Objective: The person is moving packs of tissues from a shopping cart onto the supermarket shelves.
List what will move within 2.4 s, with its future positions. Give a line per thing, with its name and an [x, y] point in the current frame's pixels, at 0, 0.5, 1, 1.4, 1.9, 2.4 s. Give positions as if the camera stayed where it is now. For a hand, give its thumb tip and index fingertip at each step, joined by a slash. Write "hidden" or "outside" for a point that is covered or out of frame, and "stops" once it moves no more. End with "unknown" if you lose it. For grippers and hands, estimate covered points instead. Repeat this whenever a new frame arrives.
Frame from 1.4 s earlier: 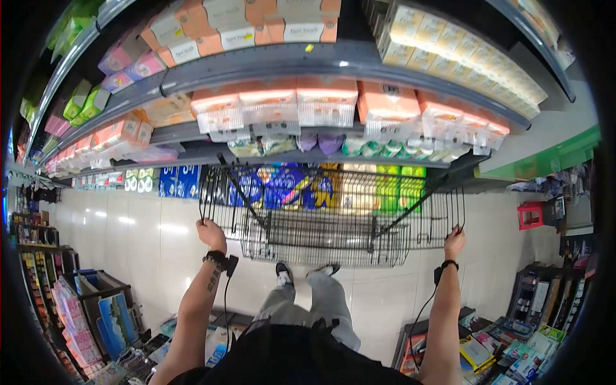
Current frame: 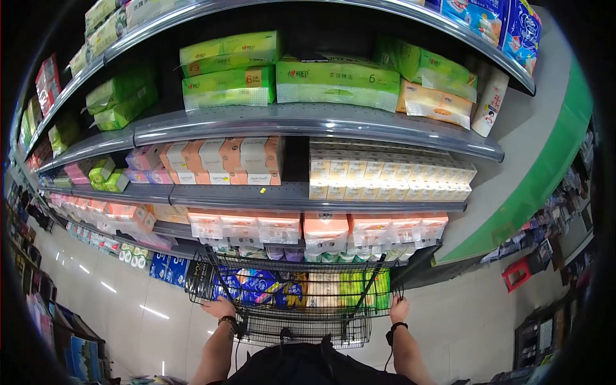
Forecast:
left hand: [217, 296]/[199, 298] [223, 293]/[208, 288] [268, 291]/[260, 289] [268, 291]/[261, 291] [273, 293]/[265, 293] [268, 290]/[264, 291]
right hand: [397, 291]/[398, 299] [393, 291]/[400, 291] [393, 287]/[394, 287] [394, 287]/[394, 289] [394, 286]/[393, 288] [395, 203]/[405, 182]

